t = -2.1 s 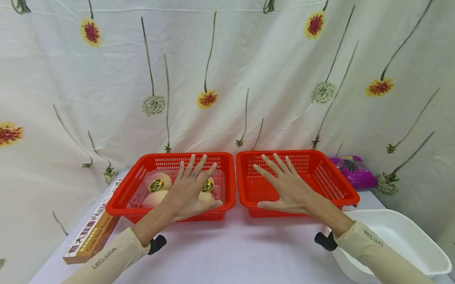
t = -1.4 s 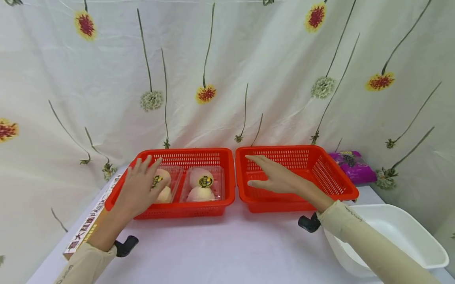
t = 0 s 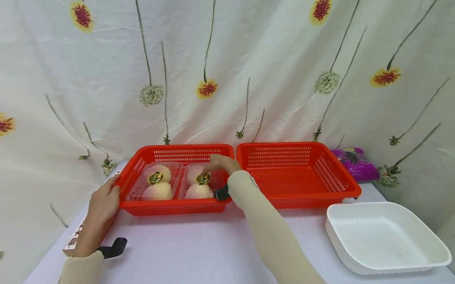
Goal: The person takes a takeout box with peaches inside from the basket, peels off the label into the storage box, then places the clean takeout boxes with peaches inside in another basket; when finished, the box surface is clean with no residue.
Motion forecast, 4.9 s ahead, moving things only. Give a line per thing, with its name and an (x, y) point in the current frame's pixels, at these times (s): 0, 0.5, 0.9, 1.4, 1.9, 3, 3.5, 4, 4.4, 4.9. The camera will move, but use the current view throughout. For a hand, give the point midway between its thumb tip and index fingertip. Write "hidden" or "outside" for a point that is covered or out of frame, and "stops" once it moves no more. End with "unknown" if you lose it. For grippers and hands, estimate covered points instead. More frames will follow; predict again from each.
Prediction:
clear plastic box of two peaches: (200, 182) (196, 182) (197, 179) (206, 164) (222, 184) (240, 247) stops
round black and yellow label: (203, 179) (196, 177) (195, 177) (205, 159) (231, 181) (243, 237) (244, 235) (244, 234) (244, 232) (244, 230)
right hand: (197, 165) (198, 170) (199, 157) (206, 140) (210, 153) (209, 220) (211, 219) (210, 219) (211, 217) (230, 219)

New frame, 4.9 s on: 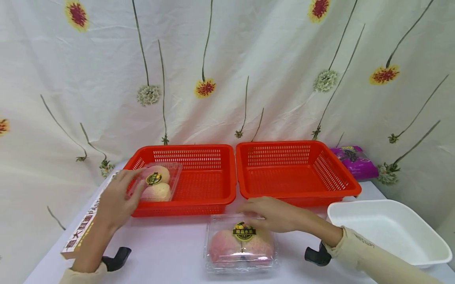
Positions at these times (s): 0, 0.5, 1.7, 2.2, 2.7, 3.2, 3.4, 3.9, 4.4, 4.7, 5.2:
clear plastic box of two peaches: (241, 245) (242, 243) (242, 239) stops
round black and yellow label: (245, 231) (245, 231) (245, 224) (265, 208) (321, 202) (363, 226) (359, 236) (355, 236) stops
left hand: (140, 179) (219, 233) (218, 226) stops
right hand: (230, 219) (240, 224) (237, 216) (258, 203) (314, 198) (349, 221) (347, 230) (342, 228) (332, 211) (286, 207) (249, 208)

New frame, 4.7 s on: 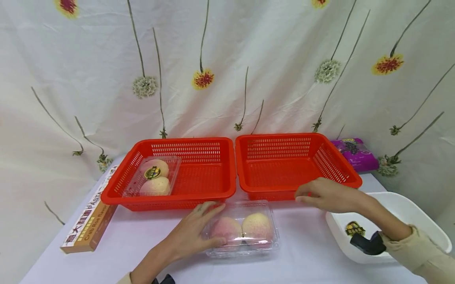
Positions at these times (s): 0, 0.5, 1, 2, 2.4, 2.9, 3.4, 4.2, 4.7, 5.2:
clear plastic box of two peaches: (242, 230) (242, 230) (243, 234) (323, 229) (345, 168) (318, 150) (308, 156) (305, 162) stops
right hand: (286, 201) (249, 203) (256, 214) (336, 202) (359, 160) (322, 143) (308, 147) (310, 159) (314, 167) (307, 160)

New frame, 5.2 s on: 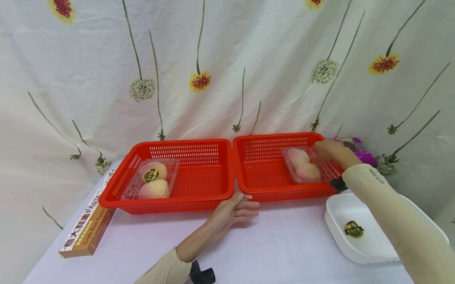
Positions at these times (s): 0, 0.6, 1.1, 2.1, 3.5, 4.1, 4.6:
clear plastic box of two peaches: (152, 180) (152, 180) (152, 180) (157, 180) (215, 179) (244, 237) (243, 241)
round black and yellow label: (151, 175) (151, 175) (151, 175) (157, 176) (220, 171) (247, 231) (245, 234)
left hand: (240, 198) (157, 171) (106, 176) stops
right hand: (305, 160) (241, 156) (187, 156) (162, 176) (219, 157) (238, 205) (235, 211)

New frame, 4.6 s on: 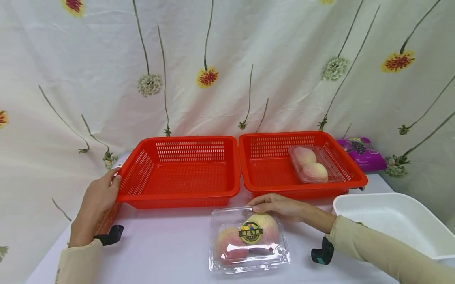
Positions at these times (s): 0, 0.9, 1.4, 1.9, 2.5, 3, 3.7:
round black and yellow label: (250, 232) (247, 223) stops
left hand: (112, 171) (112, 171) (136, 166) (216, 224) (214, 220) stops
right hand: (241, 209) (244, 201) (264, 206) (246, 213) (244, 216) (238, 217) (236, 213)

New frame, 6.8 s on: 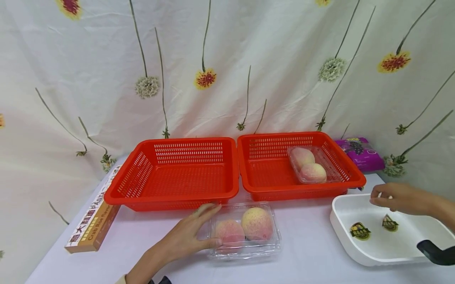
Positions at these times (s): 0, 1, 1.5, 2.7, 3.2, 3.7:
clear plastic box of two peaches: (245, 231) (245, 232) (245, 234) (319, 244) (370, 191) (343, 153)
left hand: (213, 222) (213, 222) (214, 223) (215, 209) (231, 201) (242, 194)

